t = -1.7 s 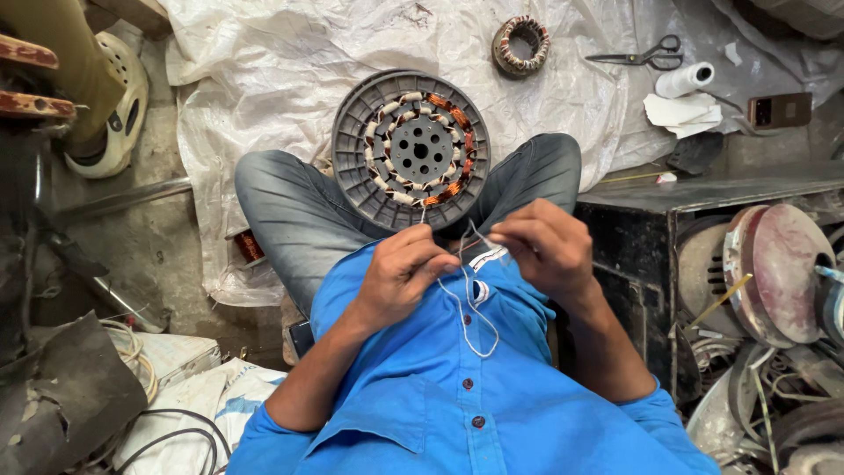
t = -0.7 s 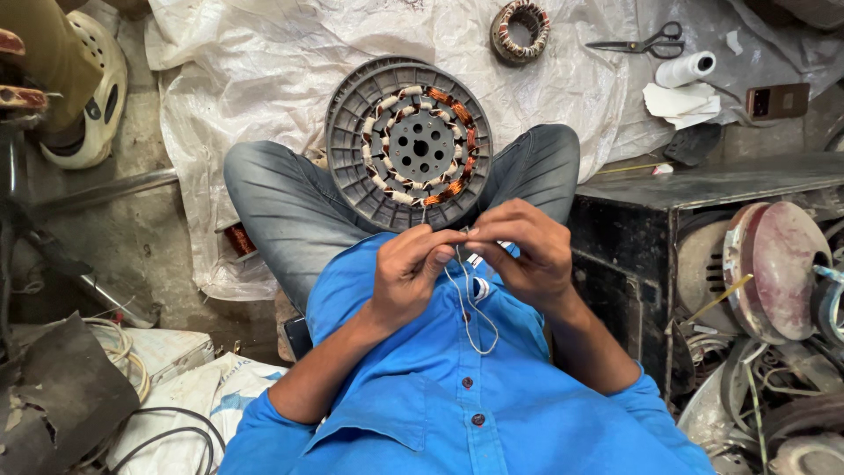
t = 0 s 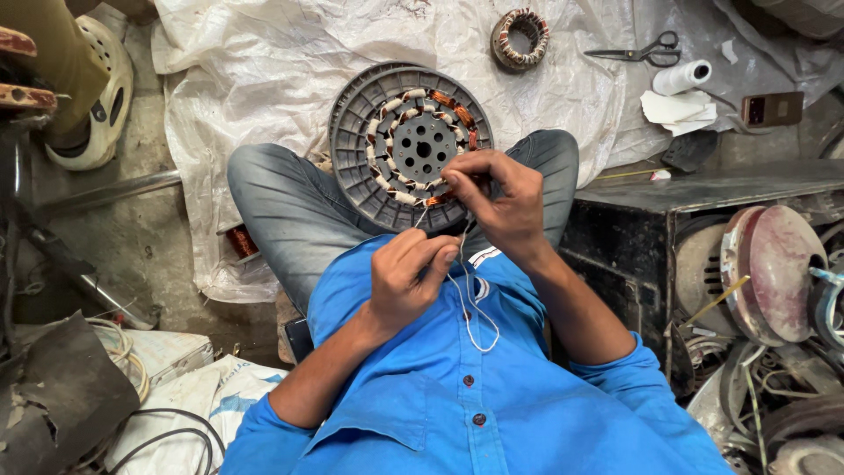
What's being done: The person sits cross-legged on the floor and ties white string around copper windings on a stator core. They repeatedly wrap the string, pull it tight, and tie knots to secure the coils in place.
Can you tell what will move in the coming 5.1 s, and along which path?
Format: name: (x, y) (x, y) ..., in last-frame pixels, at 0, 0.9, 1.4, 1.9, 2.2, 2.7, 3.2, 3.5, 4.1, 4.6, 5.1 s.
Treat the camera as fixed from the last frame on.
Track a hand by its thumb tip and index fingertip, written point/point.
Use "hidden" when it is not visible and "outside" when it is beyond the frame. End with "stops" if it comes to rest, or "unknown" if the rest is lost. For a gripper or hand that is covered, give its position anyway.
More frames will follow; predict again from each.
white string: (467, 288) (466, 293) (466, 289) (429, 298) (458, 275) (454, 281) (426, 242) (427, 250) (428, 237) (431, 238) (415, 172)
left hand: (456, 247)/(451, 241) (427, 225)/(440, 207) (454, 250)/(453, 241) (452, 254)/(457, 246) (445, 273)/(451, 262) (432, 286)/(446, 267) (415, 273)/(441, 277) (413, 274)/(439, 280) (416, 280)/(435, 290) (433, 274)/(449, 291) (386, 119)/(384, 123)
right hand: (451, 177)/(453, 169) (434, 173)/(438, 156) (445, 212)/(443, 185) (429, 412)/(402, 390) (518, 229)/(509, 229) (473, 246)/(462, 234) (592, 165)/(621, 140) (479, 225)/(477, 213) (509, 193)/(515, 163) (455, 236)/(450, 217) (437, 231)/(432, 222)

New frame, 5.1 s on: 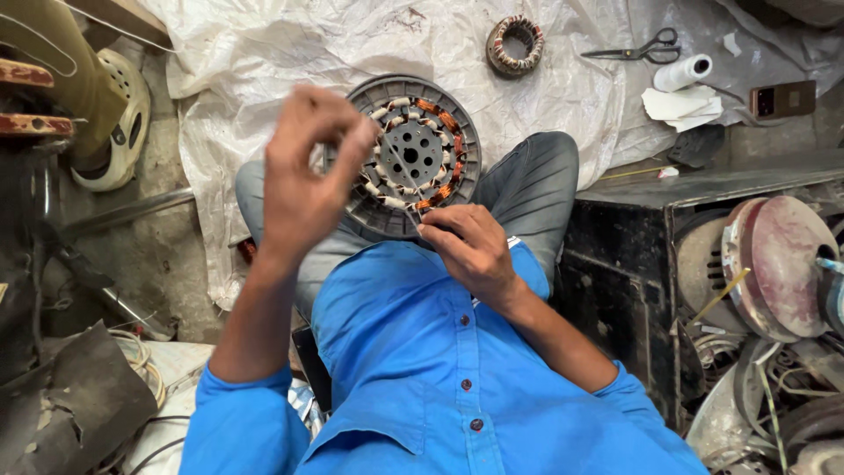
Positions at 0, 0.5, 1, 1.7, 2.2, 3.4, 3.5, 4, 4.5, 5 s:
white string: (402, 178) (401, 178) (392, 164) (397, 166) (395, 163) (434, 294) (445, 309) (451, 313) (411, 277) (422, 285)
left hand: (370, 129)/(369, 133) (397, 205)/(391, 195) (403, 224)/(399, 214) (407, 226)/(413, 212) (406, 224)/(412, 205) (410, 219)/(411, 200) (408, 219)/(408, 202) (408, 221)/(406, 202) (411, 223)/(411, 206) (406, 221)/(411, 211)
right hand: (429, 235)/(422, 226) (426, 232)/(428, 225) (405, 195)/(403, 182) (418, 188)/(418, 178) (412, 187)/(412, 177) (478, 361)/(498, 362) (516, 405)/(509, 400) (411, 241)/(418, 232) (416, 323)/(417, 313) (432, 323)/(436, 316)

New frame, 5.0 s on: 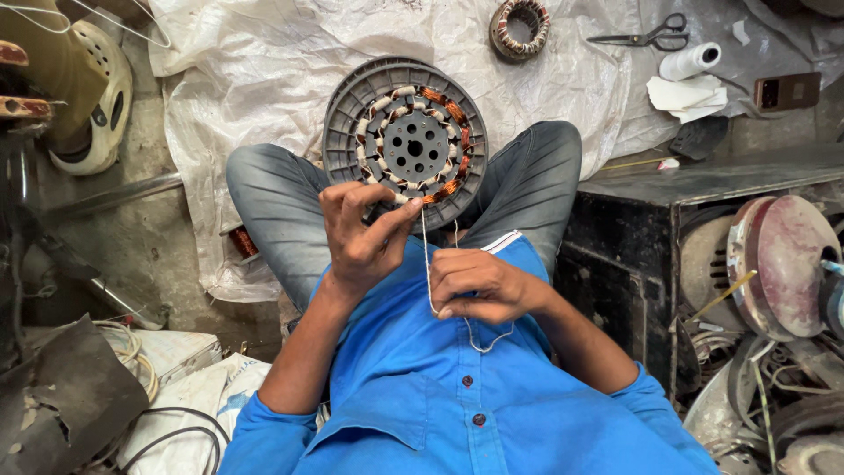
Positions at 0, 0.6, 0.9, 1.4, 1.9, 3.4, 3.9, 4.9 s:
white string: (430, 280) (456, 292) (464, 293) (568, 201) (480, 211) (579, 200) (438, 232) (434, 227)
left hand: (414, 212)/(420, 203) (446, 282)/(454, 269) (455, 269)/(458, 252) (457, 264)/(459, 249) (459, 245)/(455, 230) (482, 271)/(481, 252) (444, 264)/(449, 231) (443, 242)/(437, 242)
right hand: (440, 319)/(444, 312) (470, 294)/(467, 295) (464, 255)/(450, 231) (741, 129)/(753, 92) (466, 322)/(460, 239) (783, 103)/(789, 77) (467, 231)/(460, 217) (474, 240)/(477, 220)

